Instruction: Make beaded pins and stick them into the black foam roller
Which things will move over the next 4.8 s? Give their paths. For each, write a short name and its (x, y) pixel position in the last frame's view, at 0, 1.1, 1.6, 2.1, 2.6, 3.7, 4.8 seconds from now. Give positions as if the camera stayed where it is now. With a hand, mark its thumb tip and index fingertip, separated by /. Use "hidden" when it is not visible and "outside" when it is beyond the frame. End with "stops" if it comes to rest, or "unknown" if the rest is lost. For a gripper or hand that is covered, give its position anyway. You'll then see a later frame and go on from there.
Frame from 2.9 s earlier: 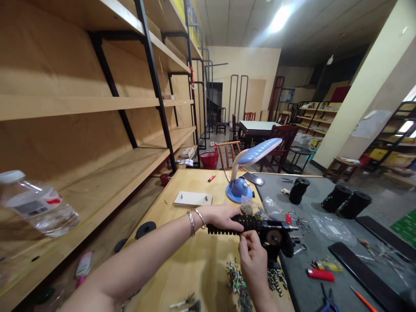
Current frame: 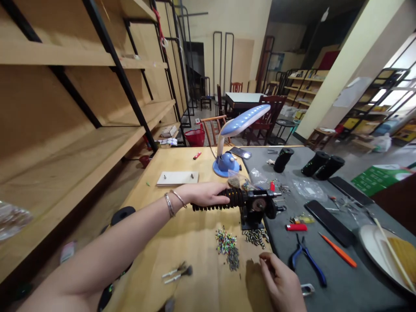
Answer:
right hand: (261, 260)/(259, 261) (241, 235)/(238, 238) (242, 233)/(243, 240) (228, 206)/(232, 213) (228, 205)/(231, 213) (228, 204)/(230, 212) (231, 208)/(233, 209)

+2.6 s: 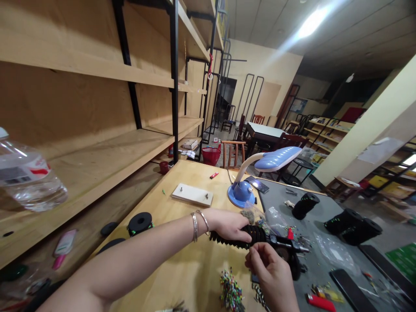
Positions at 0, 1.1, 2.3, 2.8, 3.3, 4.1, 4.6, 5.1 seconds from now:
right hand: (250, 246)/(250, 256) (250, 246)/(249, 255) (251, 251)/(251, 252) (249, 253)/(250, 252) (247, 255)/(250, 248) (248, 250)/(244, 257) stops

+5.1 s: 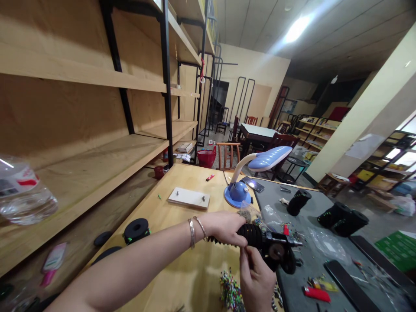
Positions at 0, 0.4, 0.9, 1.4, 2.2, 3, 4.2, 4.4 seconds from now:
left hand: (246, 244)/(246, 231) (242, 251)/(251, 217) (232, 246)/(249, 215) (231, 263)/(242, 241) (236, 249)/(246, 230) (237, 235)/(247, 220) (235, 249)/(243, 236) (245, 277)/(251, 275)
right hand: (242, 250)/(239, 255) (249, 261)/(247, 256) (267, 270)/(263, 260) (266, 248)/(261, 238) (257, 255)/(256, 252) (259, 248)/(260, 246) (271, 253)/(270, 250) (263, 271)/(259, 265)

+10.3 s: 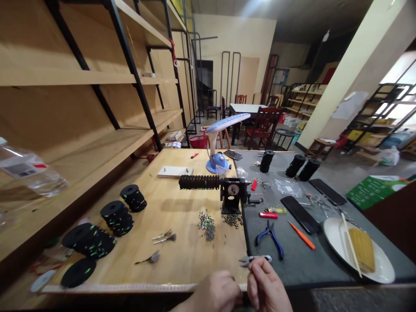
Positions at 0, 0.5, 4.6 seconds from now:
left hand: (240, 297)/(240, 304) (235, 296)/(239, 296) (314, 197)/(309, 193)
right hand: (254, 261)/(251, 270) (251, 249)/(250, 256) unknown

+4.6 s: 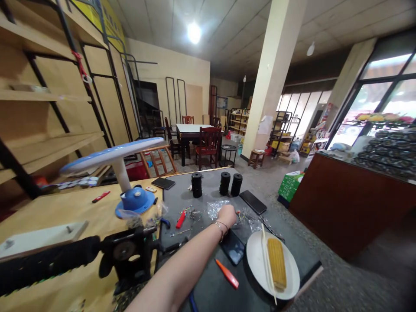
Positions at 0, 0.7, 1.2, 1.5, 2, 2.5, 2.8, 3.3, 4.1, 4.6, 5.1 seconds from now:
small orange threading tool: hidden hidden (179, 279) outside outside outside outside outside outside outside outside
left hand: (239, 213)/(235, 209) (236, 208)/(232, 206) (187, 292)/(178, 292) outside outside outside outside outside outside outside outside

